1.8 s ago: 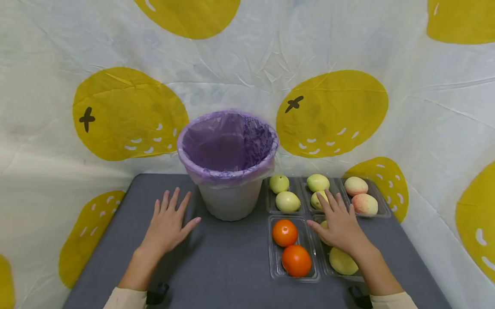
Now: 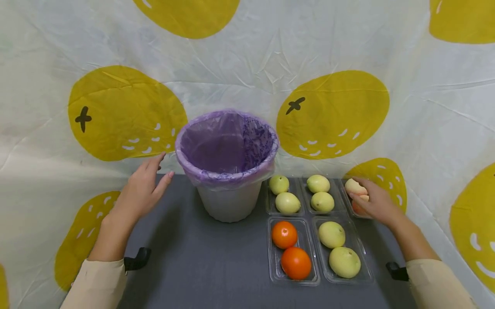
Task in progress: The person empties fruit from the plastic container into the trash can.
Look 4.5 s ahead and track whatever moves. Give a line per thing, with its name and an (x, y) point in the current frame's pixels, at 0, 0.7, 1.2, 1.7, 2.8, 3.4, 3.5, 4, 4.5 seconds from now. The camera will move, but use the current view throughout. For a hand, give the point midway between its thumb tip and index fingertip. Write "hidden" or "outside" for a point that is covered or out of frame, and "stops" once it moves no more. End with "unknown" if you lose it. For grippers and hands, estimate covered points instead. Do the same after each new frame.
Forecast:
left hand: (172, 163) (173, 133) (179, 133) (186, 136) stops
right hand: (358, 187) (376, 183) (386, 185) (387, 193) (381, 200) (385, 197) (386, 198) (394, 194) (391, 187)

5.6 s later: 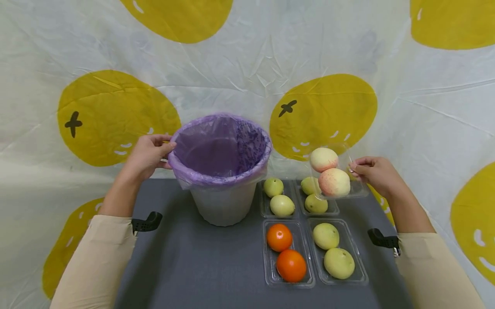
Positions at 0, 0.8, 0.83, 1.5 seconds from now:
clear plastic tray: (337, 174) (312, 142) (311, 140) (288, 113)
pale peach: (324, 160) (302, 129) (302, 128) (278, 99)
pink and yellow peach: (334, 182) (313, 153) (312, 151) (288, 123)
right hand: (356, 166) (335, 135) (334, 133) (309, 104)

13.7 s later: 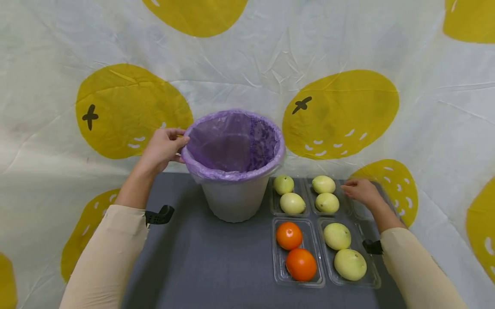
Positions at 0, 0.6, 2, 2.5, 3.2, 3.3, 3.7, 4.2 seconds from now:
clear plastic tray: (327, 197) (327, 197) (331, 197) (333, 194) (331, 185) (331, 183) (328, 179) (329, 167)
pale yellow lemon: (323, 185) (323, 185) (328, 186) (330, 182) (326, 172) (325, 171) (322, 165) (322, 153)
pale yellow lemon: (327, 203) (327, 203) (328, 204) (329, 200) (326, 192) (325, 190) (323, 186) (324, 175)
right hand: (349, 185) (346, 194) (352, 194) (354, 191) (350, 181) (350, 179) (348, 173) (348, 161)

